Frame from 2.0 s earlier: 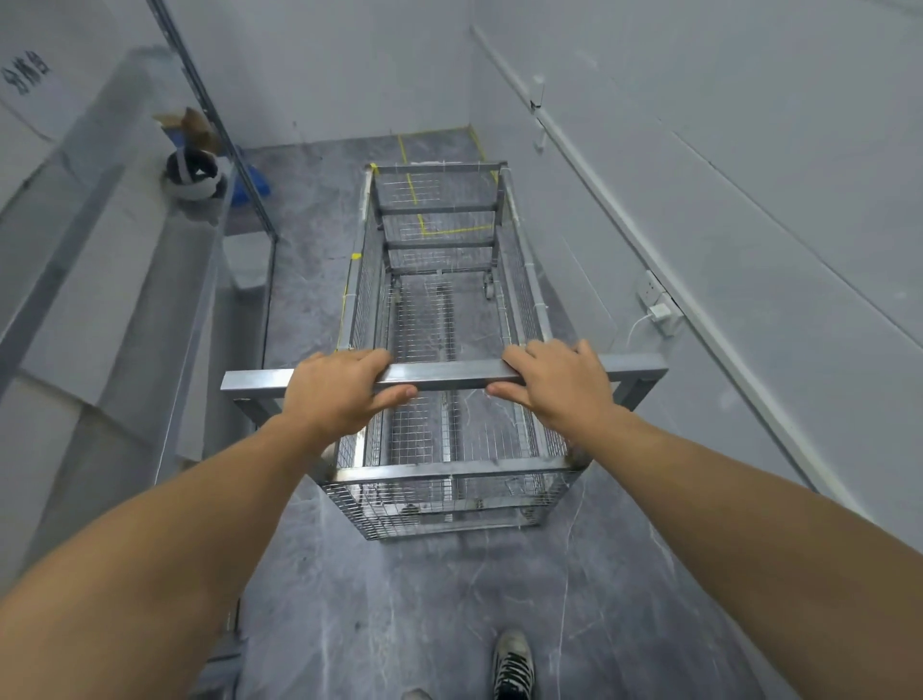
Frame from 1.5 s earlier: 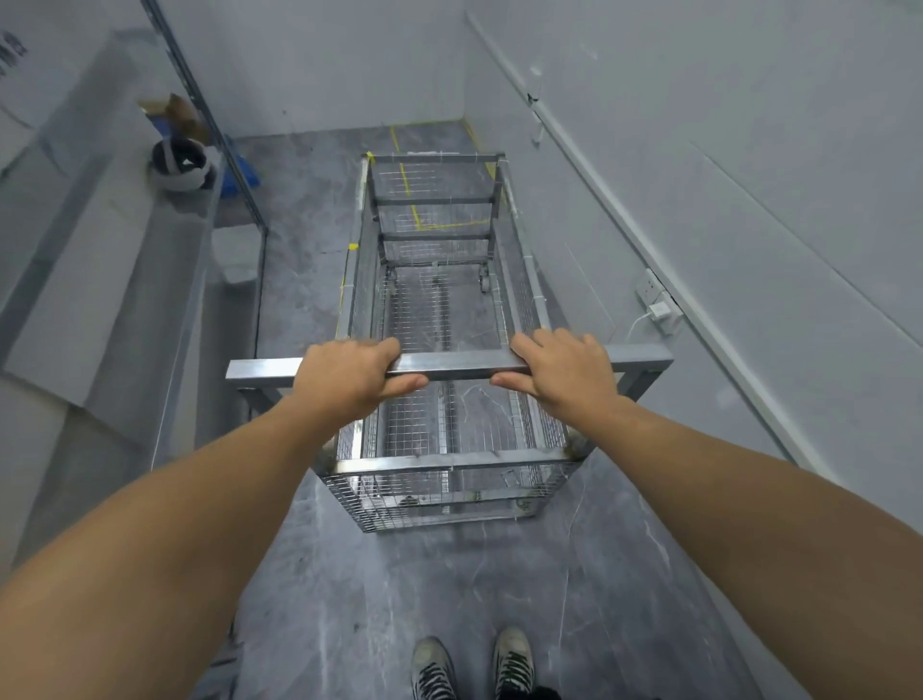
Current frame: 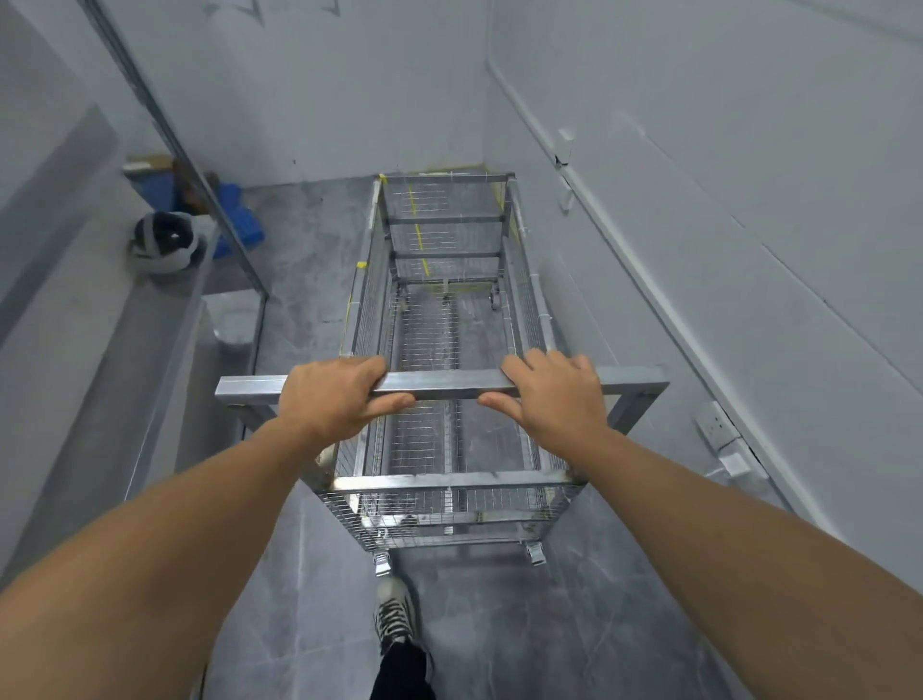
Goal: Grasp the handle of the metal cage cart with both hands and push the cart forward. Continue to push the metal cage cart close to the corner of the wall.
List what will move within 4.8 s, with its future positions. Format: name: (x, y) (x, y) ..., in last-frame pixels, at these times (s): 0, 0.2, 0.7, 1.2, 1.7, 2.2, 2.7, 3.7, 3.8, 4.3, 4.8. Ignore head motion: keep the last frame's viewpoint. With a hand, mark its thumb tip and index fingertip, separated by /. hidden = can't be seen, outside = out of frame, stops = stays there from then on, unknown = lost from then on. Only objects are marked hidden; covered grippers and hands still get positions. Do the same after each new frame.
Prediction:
metal wire cage cart: (447, 369) (427, 310) (400, 198) (423, 134) (430, 93) (431, 62) (440, 48) (440, 42) (441, 41) (449, 43) (449, 43)
left hand: (414, 395)/(369, 383) (396, 330)/(357, 324) (377, 211)/(350, 213) (400, 144)/(376, 146) (414, 101)/(395, 105) (420, 71)/(403, 75) (427, 54)/(410, 59) (432, 51)/(414, 53) stops
right hand: (483, 393)/(518, 380) (458, 329)/(491, 325) (424, 213)/(452, 216) (438, 146)/(459, 152) (447, 103)/(465, 108) (450, 71)/(465, 78) (455, 59)/(469, 61) (458, 51)/(473, 55) stops

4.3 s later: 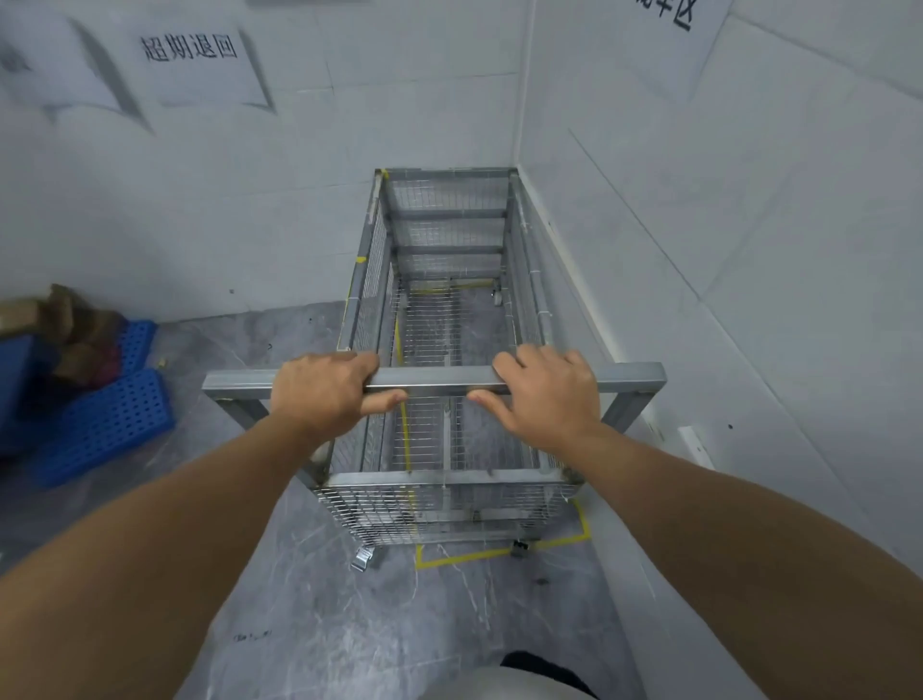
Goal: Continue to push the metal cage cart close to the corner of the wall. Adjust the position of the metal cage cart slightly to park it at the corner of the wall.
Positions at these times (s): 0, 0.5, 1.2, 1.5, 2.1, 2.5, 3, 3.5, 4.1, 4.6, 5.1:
metal wire cage cart: (447, 364) (448, 364) (398, 366) (394, 369) (387, 363) (383, 364) (394, 365) (391, 366) (376, 375) (367, 367) (407, 356)
left hand: (405, 392)/(359, 381) (406, 392)/(358, 377) (358, 391)/(337, 369) (340, 394)/(303, 378) (338, 392)/(298, 376) (335, 392)/(296, 379) (338, 395)/(301, 382) (331, 388)/(304, 381) (281, 386)/(279, 385) (282, 383)/(313, 356) (367, 375)/(389, 349)
right hand: (477, 386)/(515, 376) (474, 385)/(513, 375) (446, 387)/(490, 378) (413, 391)/(458, 376) (394, 389)/(438, 374) (392, 389)/(437, 373) (395, 390)/(439, 371) (391, 386)/(434, 376) (427, 379)/(462, 367) (464, 361)/(483, 377) (538, 342)/(549, 353)

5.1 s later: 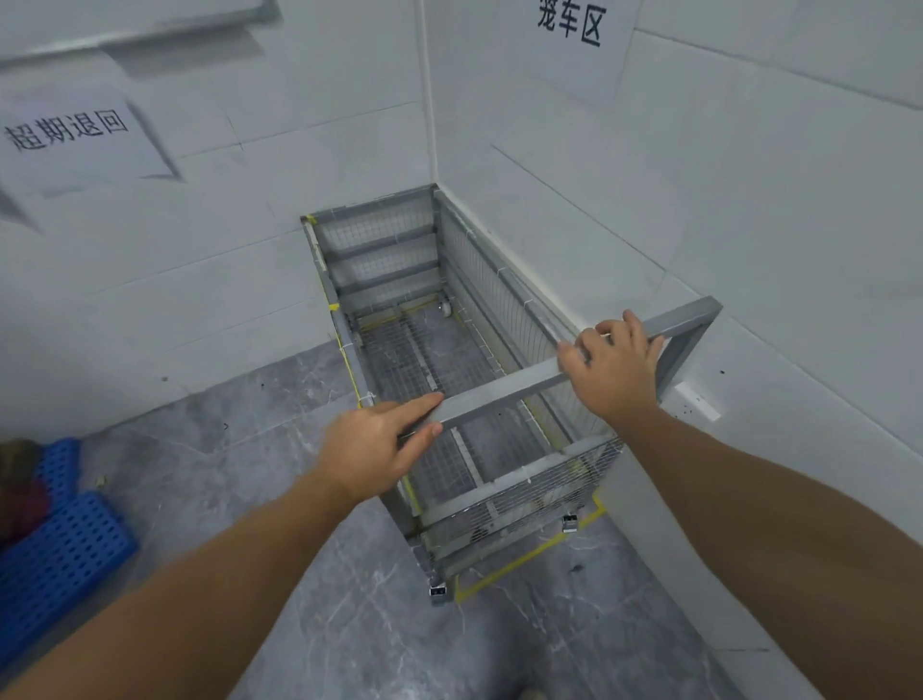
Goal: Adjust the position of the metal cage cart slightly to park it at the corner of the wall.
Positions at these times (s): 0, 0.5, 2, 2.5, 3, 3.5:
metal wire cage cart: (454, 393) (450, 382) (554, 366) (570, 345) (574, 340) (619, 397)
left hand: (437, 422)/(442, 390) (436, 425)/(457, 393) (519, 394)/(496, 382) (541, 334)/(519, 376) (532, 339)/(497, 349) (580, 328)/(517, 302)
right hand: (569, 345)/(574, 352) (554, 346)/(579, 337) (591, 328)/(593, 335) (636, 290)/(643, 317) (642, 294)/(631, 311) (636, 307)/(615, 283)

